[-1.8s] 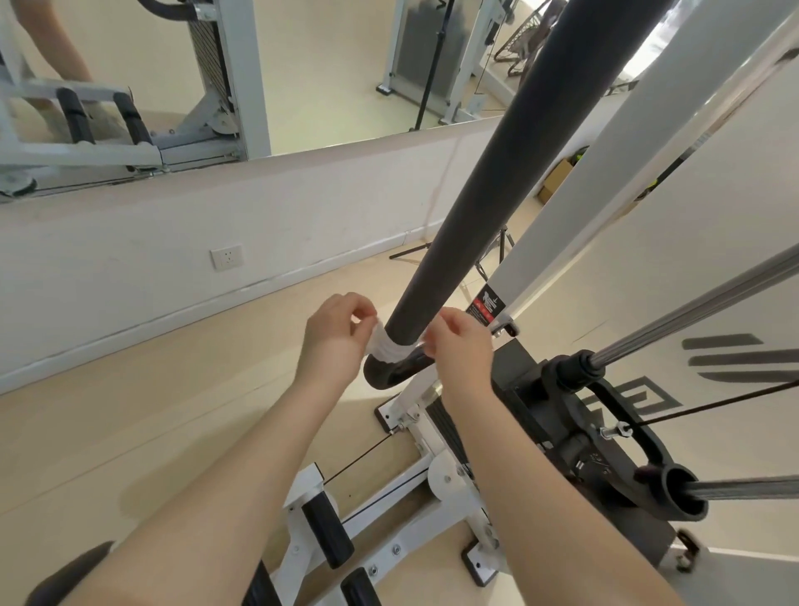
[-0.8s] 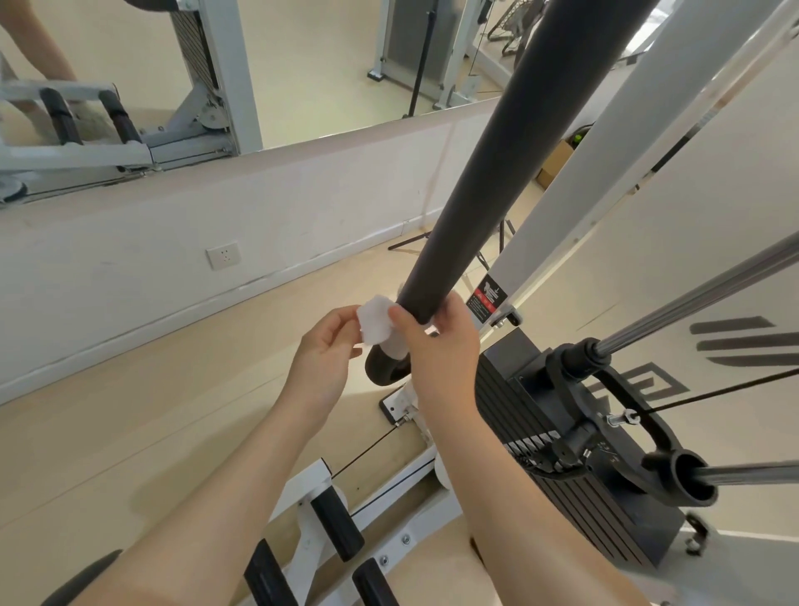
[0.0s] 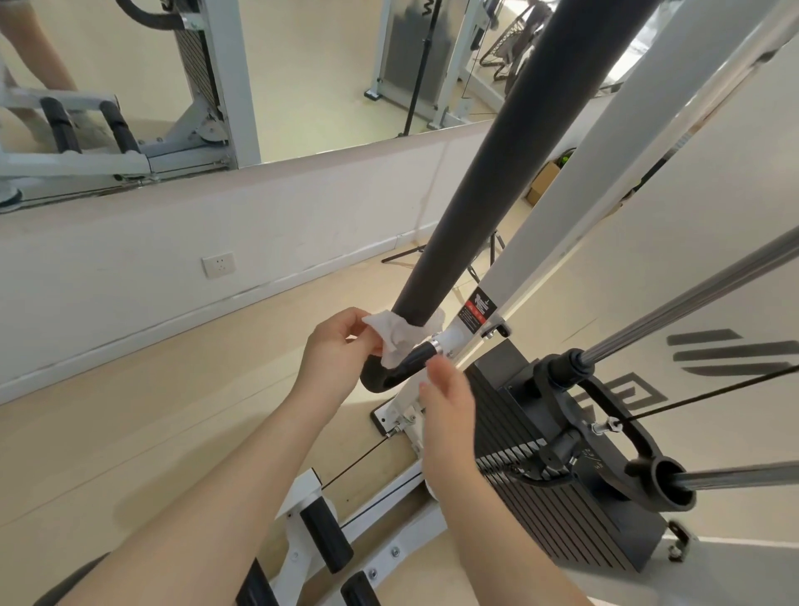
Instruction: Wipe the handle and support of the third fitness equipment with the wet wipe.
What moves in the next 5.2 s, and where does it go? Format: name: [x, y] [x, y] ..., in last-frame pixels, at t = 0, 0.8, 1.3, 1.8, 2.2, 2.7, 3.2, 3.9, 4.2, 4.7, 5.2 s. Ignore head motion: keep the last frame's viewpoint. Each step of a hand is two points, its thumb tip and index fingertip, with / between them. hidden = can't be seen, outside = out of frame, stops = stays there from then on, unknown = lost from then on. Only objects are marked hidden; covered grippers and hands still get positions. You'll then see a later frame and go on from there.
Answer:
white wet wipe: [397, 334] [396, 350] [387, 358] [385, 352] [421, 343] [404, 374] [418, 333] [385, 310] [411, 276] [539, 26] outside
left hand: [376, 327]/[384, 332] [384, 340]/[388, 341] [368, 326]/[369, 361] [373, 295]/[394, 276] [373, 324]/[396, 300] [378, 332]/[396, 300] [378, 338]/[393, 300] [338, 362]/[373, 325] [370, 313]/[397, 269] [432, 215]/[460, 124] [624, 23]/outside
right hand: [420, 373]/[428, 342] [393, 351]/[409, 382] [424, 334]/[418, 326] [379, 324]/[404, 306] [402, 349]/[409, 304] [416, 341]/[408, 324] [414, 329]/[415, 295] [411, 350]/[403, 328] [456, 305]/[442, 292] outside outside

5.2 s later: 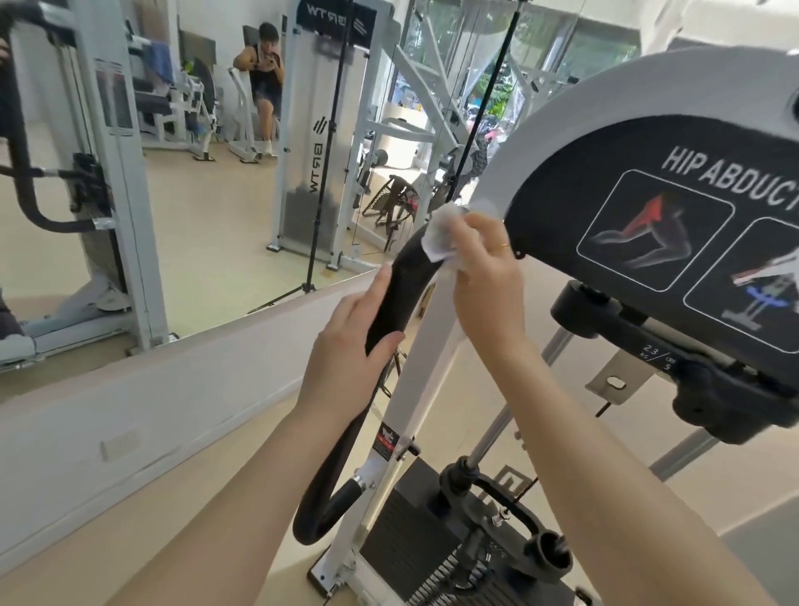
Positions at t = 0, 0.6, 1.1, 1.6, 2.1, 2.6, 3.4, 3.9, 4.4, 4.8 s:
white wet wipe: [441, 234] [455, 213] [483, 212] [422, 298] [421, 301] [413, 312] [433, 280] [418, 300] [404, 317] [399, 353]
left hand: [397, 326]/[384, 256] [394, 328]/[387, 261] [396, 328]/[392, 263] [393, 331]/[387, 267] [393, 330]/[385, 280] [387, 341]/[384, 298] [375, 357]/[369, 316] [378, 360]/[369, 318] [374, 360]/[365, 318] [348, 381]/[356, 349]
right hand: [472, 249]/[455, 217] [457, 243]/[445, 227] [472, 237]/[475, 211] [420, 295]/[403, 274] [422, 287]/[401, 285] [406, 308]/[385, 306] [436, 267]/[429, 260] [418, 286]/[423, 286] [408, 310]/[410, 320] [401, 343]/[388, 337]

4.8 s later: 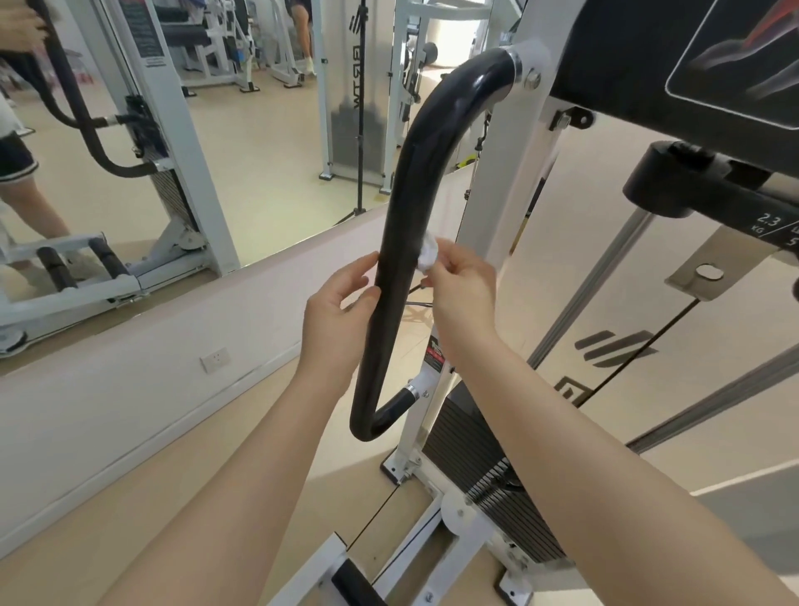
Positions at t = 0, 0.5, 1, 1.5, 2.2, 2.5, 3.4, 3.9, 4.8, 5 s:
white wet wipe: [427, 254] [420, 274] [405, 344] [405, 340] [405, 333] [409, 306] [380, 204] [373, 258] [375, 268] [370, 284]
left hand: [373, 286]/[379, 252] [373, 334]/[373, 308] [362, 384]/[364, 359] [363, 408]/[361, 382] [363, 404]/[352, 384] [371, 353]/[357, 319] [393, 292]/[381, 246] [394, 294]/[363, 248] [342, 341]/[361, 323] [333, 360]/[353, 342]
right hand: [429, 241]/[415, 237] [415, 265]/[410, 257] [406, 344]/[392, 337] [382, 407]/[365, 406] [404, 335]/[388, 323] [407, 308]/[398, 298] [408, 219]/[393, 205] [397, 267]/[380, 265] [371, 302]/[373, 314] [369, 298]/[367, 305]

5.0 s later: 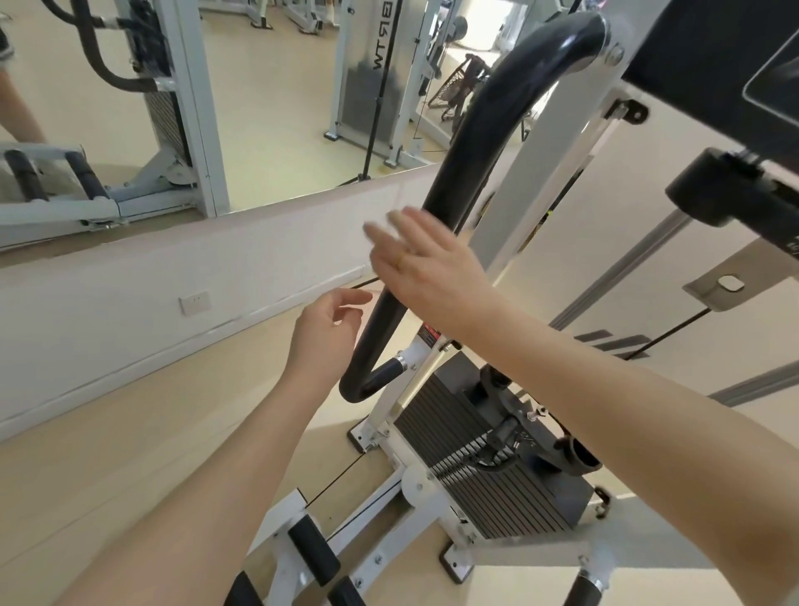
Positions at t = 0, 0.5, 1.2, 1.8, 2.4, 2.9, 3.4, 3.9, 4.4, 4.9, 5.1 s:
white wet wipe: [400, 241] [378, 276] [354, 315] [430, 307] [380, 257] [372, 263] [384, 239] [380, 250] [357, 299] [351, 320] [363, 393]
left hand: [349, 311]/[374, 296] [351, 316]/[377, 300] [323, 339]/[344, 318] [398, 298]/[397, 258] [402, 282]/[386, 257] [392, 300]/[391, 282] [378, 332]/[376, 306] [375, 332]/[370, 307] [374, 336]/[371, 312] [358, 358]/[352, 340] [358, 371]/[356, 352]
right hand: [399, 254]/[394, 261] [410, 230]/[413, 247] [376, 356]/[373, 370] [431, 301]/[422, 296] [389, 259]/[377, 266] [395, 279]/[379, 270] [413, 278]/[400, 270] [416, 259]/[402, 252] [388, 312]/[373, 307] [380, 345]/[367, 337] [364, 386]/[349, 378]

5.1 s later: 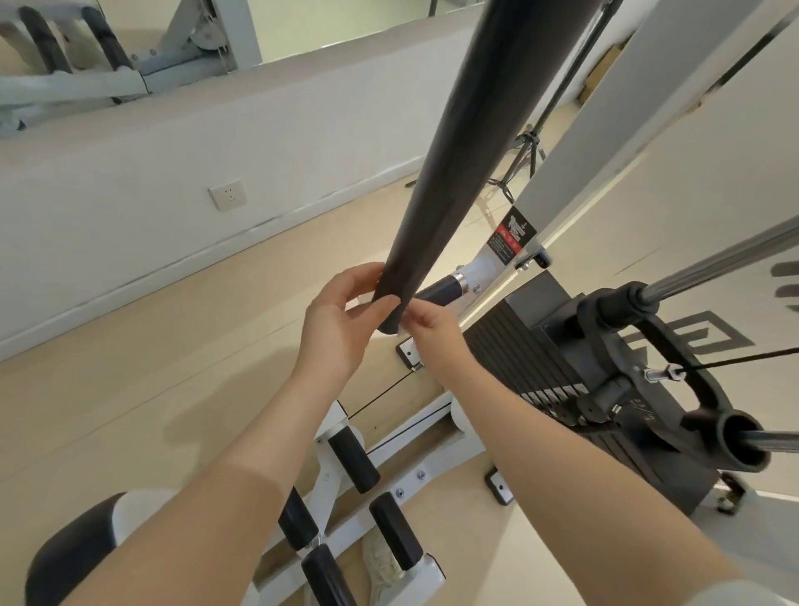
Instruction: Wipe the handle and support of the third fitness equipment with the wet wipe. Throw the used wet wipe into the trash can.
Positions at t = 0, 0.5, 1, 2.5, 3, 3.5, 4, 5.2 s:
white wet wipe: [402, 325] [403, 323] [373, 362] outside hidden hidden hidden hidden
left hand: [390, 299]/[388, 269] [368, 318]/[372, 286] [346, 367]/[358, 328] outside unknown
right hand: [403, 315]/[383, 302] [406, 331]/[393, 304] [387, 365]/[381, 347] outside unknown

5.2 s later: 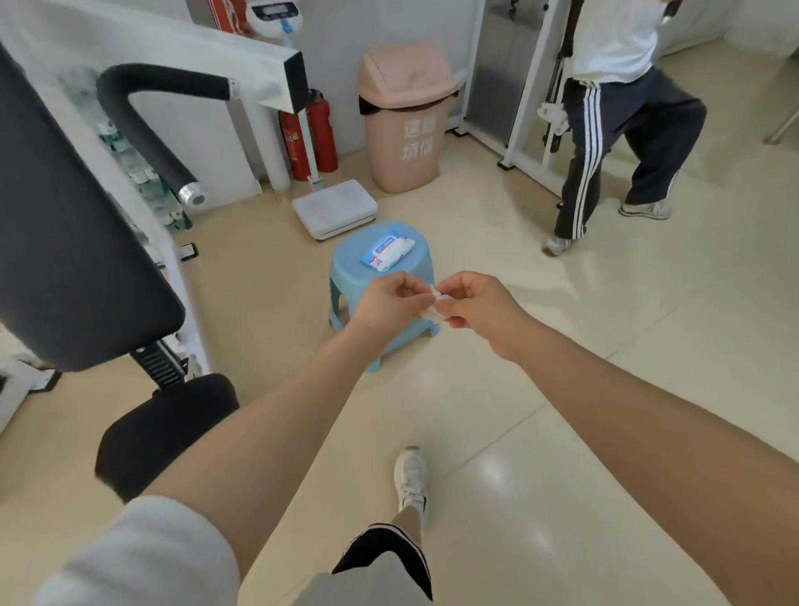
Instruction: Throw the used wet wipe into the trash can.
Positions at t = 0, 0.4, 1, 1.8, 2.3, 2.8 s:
white wet wipe: [437, 301] [454, 147] [444, 72] [391, 29] [396, 74] hidden
pink trash can swing lid: [411, 67] [411, 67] [411, 67] [411, 67] [409, 65] [400, 49]
left hand: [432, 297]/[428, 294] [449, 147]/[447, 142] [441, 71]/[441, 66] [375, 26]/[379, 29] [378, 58]/[382, 58] [363, 64]/[366, 65]
right hand: [436, 307]/[435, 292] [453, 151]/[455, 141] [444, 73]/[444, 67] [388, 34]/[389, 27] [400, 71]/[397, 75] [391, 79]/[392, 84]

